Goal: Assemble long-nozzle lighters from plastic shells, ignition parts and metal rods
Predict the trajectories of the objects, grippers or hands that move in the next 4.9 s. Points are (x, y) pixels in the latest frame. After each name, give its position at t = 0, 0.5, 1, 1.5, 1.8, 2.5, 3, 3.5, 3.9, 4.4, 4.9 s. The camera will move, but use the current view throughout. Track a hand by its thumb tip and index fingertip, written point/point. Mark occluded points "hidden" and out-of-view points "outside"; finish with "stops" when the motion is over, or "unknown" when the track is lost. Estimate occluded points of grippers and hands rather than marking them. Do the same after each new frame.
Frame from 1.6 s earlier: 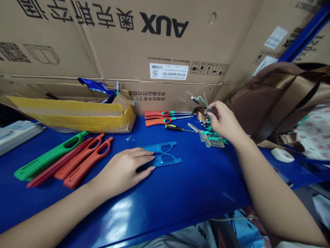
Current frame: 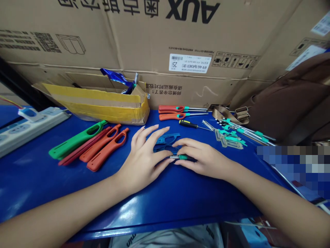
metal nozzle rod with ignition wires: (176, 157) (179, 147) (181, 144) (181, 148) (175, 154) (190, 138) (189, 136) (189, 137) (188, 142) (186, 148) (185, 150)
small teal nozzle collar: (183, 157) (194, 146) (200, 142) (204, 138) (207, 136) stops
left hand: (170, 157)/(172, 155) (164, 148)/(166, 147) (163, 147)/(165, 148) (165, 150)/(168, 149) (169, 155)/(171, 152) (159, 146)/(166, 144) (166, 154)/(168, 138) (164, 149)/(167, 136) (165, 145)/(168, 141) (162, 145)/(168, 143) (162, 147)/(166, 145)
right hand: (179, 163)/(178, 159) (190, 149)/(190, 148) (197, 145)/(198, 145) (189, 143)/(185, 141) (178, 155)/(175, 155) (194, 140)/(192, 140) (194, 139)/(190, 139) (194, 140)/(189, 140) (193, 143)/(189, 146) (190, 148)/(188, 151) (190, 150)/(186, 152)

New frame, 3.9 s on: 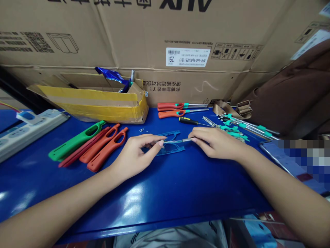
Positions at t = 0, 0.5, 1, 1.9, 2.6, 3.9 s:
metal nozzle rod with ignition wires: (188, 140) (186, 146) (185, 148) (186, 148) (186, 150) (188, 153)
left hand: (164, 143)/(167, 140) (162, 144)/(168, 142) (161, 146)/(166, 144) (163, 148)/(168, 145) (164, 147)/(170, 146) (166, 149)/(171, 147)
right hand: (193, 140)/(190, 143) (190, 145)/(188, 148) (191, 148)/(186, 150) (191, 148)/(187, 148) (177, 157)/(174, 154) (176, 158)/(177, 156)

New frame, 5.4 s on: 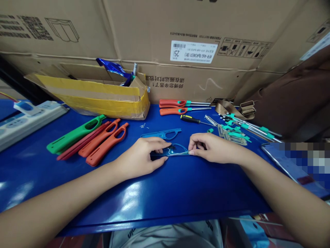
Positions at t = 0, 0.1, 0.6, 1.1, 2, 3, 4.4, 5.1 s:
blue lighter shell half: (168, 152) (168, 152) (169, 154) (168, 154) (168, 156) (168, 155) (174, 155) (173, 154)
left hand: (167, 157)/(175, 146) (166, 155)/(175, 145) (168, 156)/(178, 144) (169, 157)/(177, 142) (169, 159)/(177, 145) (170, 159)/(177, 145) (164, 159)/(174, 154) (162, 161)/(174, 159)
right hand: (190, 152)/(192, 153) (190, 152)/(191, 152) (180, 151)/(173, 149) (183, 151)/(171, 152) (183, 153)/(172, 154) (184, 153)/(173, 154) (189, 158)/(187, 158) (183, 156)/(182, 156)

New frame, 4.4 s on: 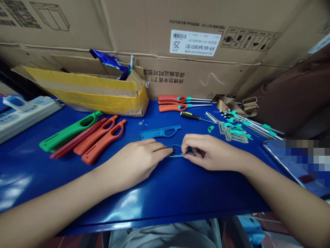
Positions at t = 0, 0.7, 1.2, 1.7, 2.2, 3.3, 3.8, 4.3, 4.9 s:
right hand: (188, 156)/(186, 156) (182, 155)/(181, 154) (180, 153)/(182, 156) (180, 153)/(182, 156) (181, 152)/(182, 154) (179, 153)/(184, 154) (181, 150)/(180, 149) (212, 129)/(205, 123) (234, 125)/(227, 121)

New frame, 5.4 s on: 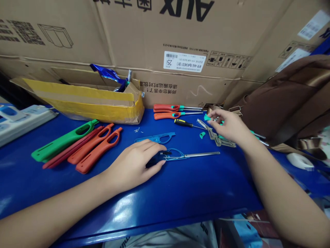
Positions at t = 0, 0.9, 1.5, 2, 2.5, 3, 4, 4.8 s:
teal plastic trigger: (208, 118) (169, 154) (172, 150) (171, 155) stops
left hand: (163, 161)/(166, 152) (164, 157)/(167, 157) (164, 155)/(166, 154) (163, 157)/(166, 155) (160, 157)/(166, 156) (160, 157)/(166, 156) (166, 165)/(167, 157) (165, 164)/(174, 157)
right hand: (208, 123)/(207, 120) (170, 157)/(170, 159) (179, 152)/(177, 154) (178, 156)/(178, 158) (175, 159)/(177, 163) (175, 159)/(174, 163) (173, 160)/(173, 160) (172, 155)/(176, 156)

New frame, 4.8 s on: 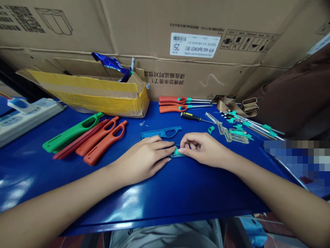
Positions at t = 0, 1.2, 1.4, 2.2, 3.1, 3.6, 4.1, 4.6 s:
metal nozzle rod with ignition wires: hidden hidden hidden (209, 152) (228, 148) stops
blue lighter shell half: (173, 155) (178, 153) (178, 153) (169, 153) (163, 155) stops
clear lighter fuel tank: (222, 129) (222, 129) (222, 129) (224, 127) (174, 152) (174, 150) (168, 147) (167, 146)
left hand: (171, 159)/(180, 152) (168, 160)/(181, 154) (168, 160)/(181, 154) (166, 158)/(168, 153) (177, 159)/(182, 142) (173, 156)/(181, 144) (173, 153)/(171, 149) (170, 150)/(169, 146)
right hand: (178, 150)/(183, 151) (181, 151)/(187, 147) (183, 153)/(186, 148) (219, 126)/(224, 130) (177, 155)/(176, 151) (180, 150)/(173, 148) (181, 153)/(178, 150) (179, 149)/(182, 148)

